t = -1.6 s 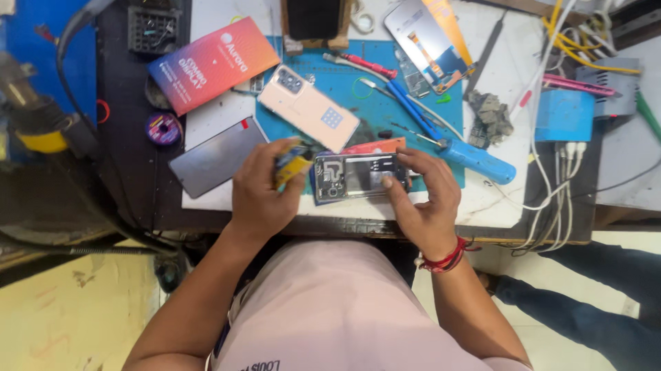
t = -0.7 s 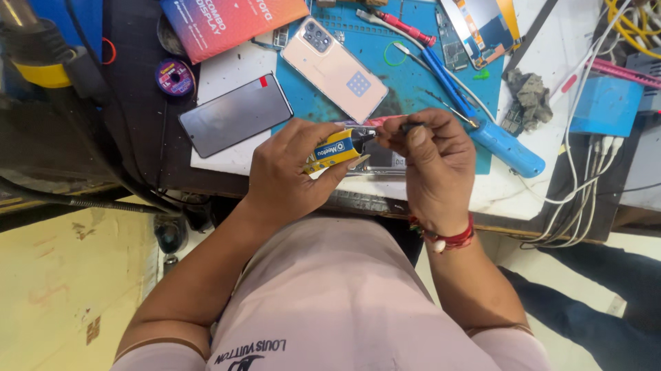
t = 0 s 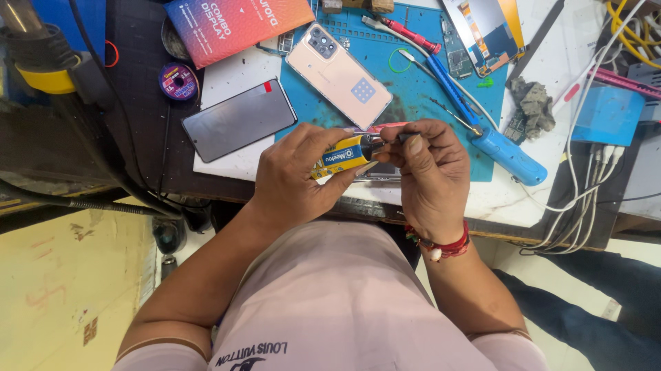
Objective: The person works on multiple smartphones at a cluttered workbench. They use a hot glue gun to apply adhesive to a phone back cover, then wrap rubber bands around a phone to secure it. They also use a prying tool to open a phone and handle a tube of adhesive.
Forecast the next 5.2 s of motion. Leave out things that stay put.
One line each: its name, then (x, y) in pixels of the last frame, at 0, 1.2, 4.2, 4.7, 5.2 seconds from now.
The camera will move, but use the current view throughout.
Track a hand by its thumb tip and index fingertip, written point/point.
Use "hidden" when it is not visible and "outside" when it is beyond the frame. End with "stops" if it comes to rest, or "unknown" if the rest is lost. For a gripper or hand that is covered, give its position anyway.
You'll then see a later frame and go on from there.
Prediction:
yellow adhesive tube: (346, 156) (373, 68) (374, 54) stops
left hand: (361, 168)/(351, 131) (378, 97)/(378, 44) (359, 174)/(363, 117) (369, 176)/(367, 117) (389, 226)/(399, 214)
right hand: (417, 142)/(409, 129) (430, 116)/(420, 97) unknown

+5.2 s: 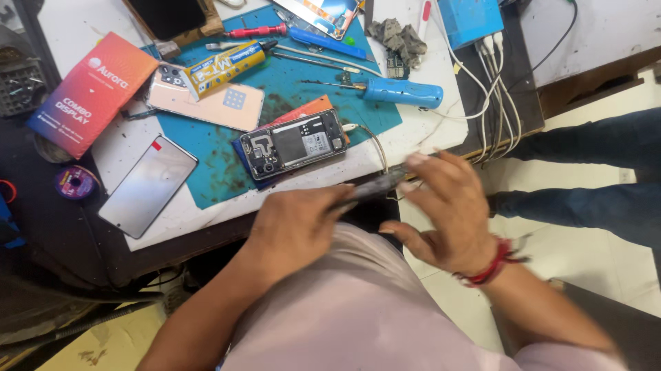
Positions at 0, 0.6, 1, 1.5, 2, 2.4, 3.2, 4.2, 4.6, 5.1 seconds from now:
black smartphone with copper ring on back: (364, 192) (298, 186) (294, 180) (304, 144) (477, 173) (364, 86) (361, 99) (360, 104) (360, 105) (340, 106)
white charging cable: hidden (504, 144) (511, 149) (593, 131) (554, 105) (526, 198) hidden (410, 192) (409, 197) (413, 186)
left hand: (342, 206)/(346, 191) (309, 201)/(317, 196) (299, 189)/(312, 186) (313, 164)/(321, 146) (463, 179)/(483, 171) (357, 79)/(385, 76) (350, 99)/(382, 95) (365, 116)/(377, 108) (368, 123)/(380, 113) (351, 120)/(366, 112)
right hand: (400, 218)/(410, 189) (505, 139)/(513, 138) (502, 148)/(511, 153) (558, 161)/(555, 166) (482, 154)/(473, 147) (632, 274)/(639, 261) unknown

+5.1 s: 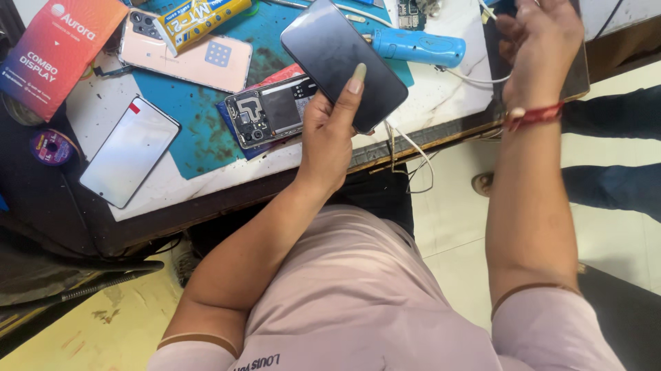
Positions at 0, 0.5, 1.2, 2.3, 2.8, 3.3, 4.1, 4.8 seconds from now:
black smartphone with copper ring on back: (344, 66) (336, 58) (340, 70) (331, 137) (335, 135) (336, 135) (346, 121) (317, 133)
white charging cable: (423, 160) (422, 151) (400, 172) (444, 148) (446, 149) (445, 147) (448, 146) (370, 218)
left hand: (355, 83)/(374, 74) (351, 73)/(367, 75) (338, 94)/(340, 73) (332, 127)/(334, 114) (309, 113)/(311, 102) (309, 114)/(310, 103) (307, 109)/(311, 81) (232, 121)/(340, 85)
right hand: outside outside (386, 99)/(379, 87) (353, 162)/(350, 160) (359, 160)/(354, 152) (359, 163)/(355, 157) (358, 153)/(360, 136) (374, 158)/(379, 141)

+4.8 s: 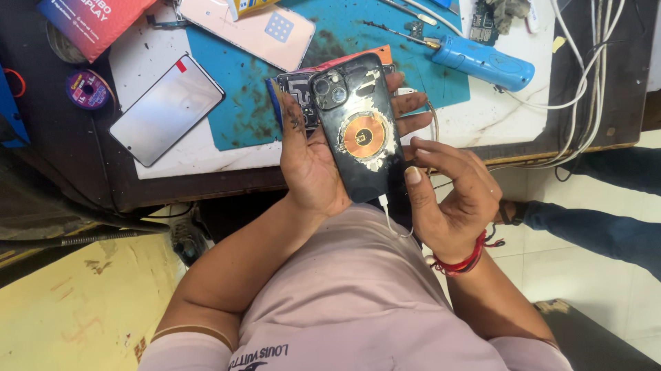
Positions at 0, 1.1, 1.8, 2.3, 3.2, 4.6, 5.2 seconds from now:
black smartphone with copper ring on back: (358, 129) (409, 132) (394, 143) (387, 152) (487, 143) (497, 154) (499, 153)
white charging cable: (395, 227) (431, 234) hidden hidden (436, 239) (435, 250) (437, 250)
left hand: (276, 99)/(393, 85) (372, 136)/(394, 88) (381, 176)/(401, 95) (311, 145)/(410, 103) (397, 169)/(430, 116) (406, 231)/(430, 128) (412, 227)/(432, 126)
right hand: (411, 166)/(420, 151) (389, 194)/(421, 104) (380, 211)/(409, 118) (369, 201)/(404, 127) (520, 201)/(439, 137) (533, 217)/(443, 132) (532, 217)/(445, 130)

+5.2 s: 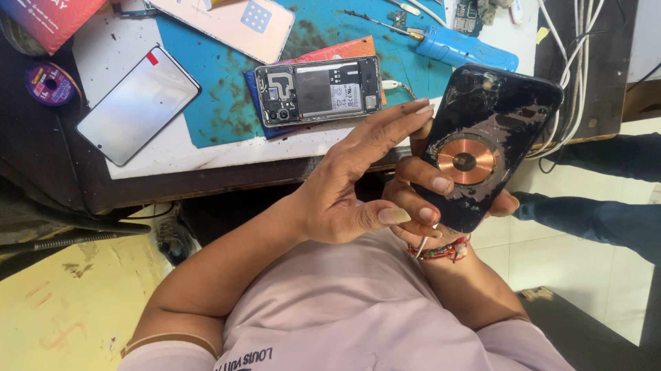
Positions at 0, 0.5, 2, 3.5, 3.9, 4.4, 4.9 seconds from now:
black smartphone with copper ring on back: (483, 146) (481, 144) (479, 142) (391, 122) (374, 123) (371, 127) (380, 123)
left hand: (397, 223)/(415, 119) (394, 220)/(413, 119) (393, 217)/(411, 115) (378, 147)/(389, 117) (358, 116)/(377, 107) (355, 120)/(374, 112) (365, 125)/(380, 113)
right hand: (516, 210)/(429, 124) (514, 198)/(435, 117) (516, 200)/(425, 124) (366, 177)/(412, 102) (352, 162)/(404, 98) (351, 162)/(405, 101) (360, 156)/(412, 102)

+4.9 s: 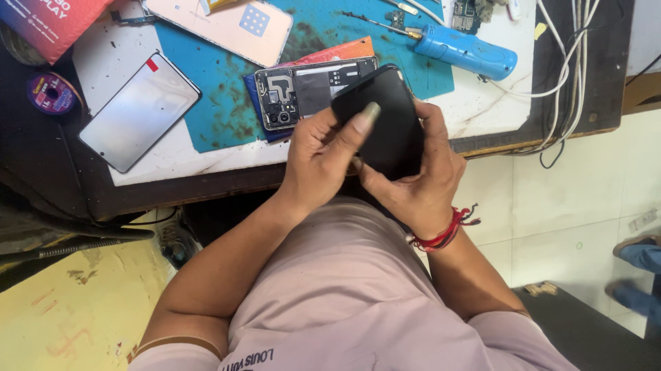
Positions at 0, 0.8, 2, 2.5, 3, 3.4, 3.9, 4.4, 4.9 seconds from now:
black smartphone with copper ring on back: (380, 124) (388, 115) (344, 147) (344, 146) (331, 135) (284, 111) (258, 106) (281, 118) (293, 124)
white charging cable: hidden hidden (451, 176) (450, 176) (453, 177) (355, 160) (358, 165) (353, 161) (355, 181)
left hand: (366, 126)/(380, 113) (386, 140)/(391, 125) (262, 103)/(366, 128) (281, 98)/(359, 126) (243, 86)/(342, 95) (176, 88)/(280, 71) (133, 87)/(243, 58) (167, 94)/(274, 73) (198, 90)/(295, 92)
right hand: (361, 157)/(412, 101) (370, 147)/(425, 99) (335, 183)/(373, 120) (332, 184)/(369, 121) (334, 192)/(392, 113) (348, 169)/(356, 150) (365, 167)/(360, 170) (363, 164)/(349, 171) (355, 175)/(351, 185)

